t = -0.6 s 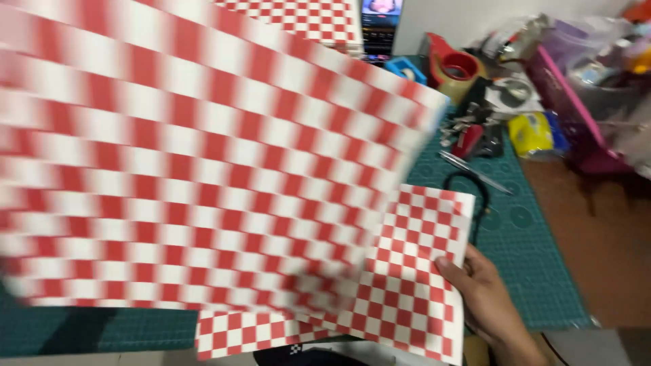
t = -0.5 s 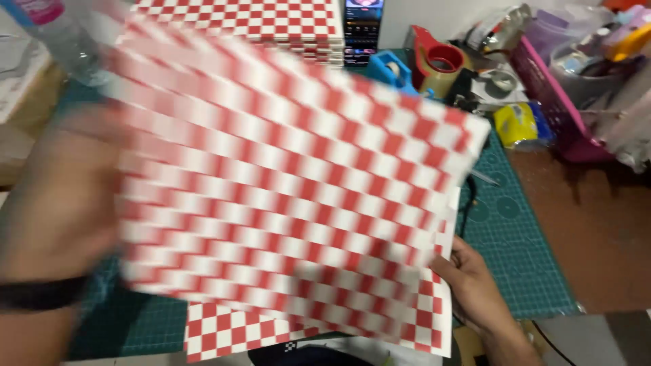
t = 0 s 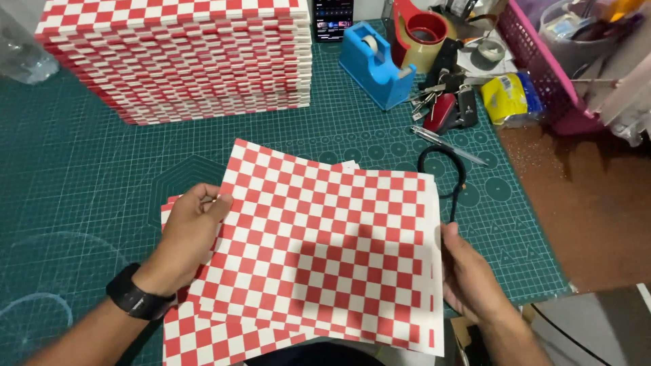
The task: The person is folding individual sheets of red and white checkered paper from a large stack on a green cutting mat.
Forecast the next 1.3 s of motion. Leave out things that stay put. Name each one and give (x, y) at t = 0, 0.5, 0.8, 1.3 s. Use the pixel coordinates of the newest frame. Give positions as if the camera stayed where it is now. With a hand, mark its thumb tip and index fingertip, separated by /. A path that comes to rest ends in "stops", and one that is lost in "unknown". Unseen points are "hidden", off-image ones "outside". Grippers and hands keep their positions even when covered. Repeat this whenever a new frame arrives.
red and white checkered paper sheaf: (320, 249) (334, 231) (241, 136) (204, 90)
left hand: (227, 194)/(232, 204) (226, 196)/(231, 188) (111, 138)/(91, 112) (113, 134)/(94, 113)
right hand: (450, 225)/(407, 226) (438, 224)/(438, 208) (378, 136)/(378, 113) (310, 90)/(315, 66)

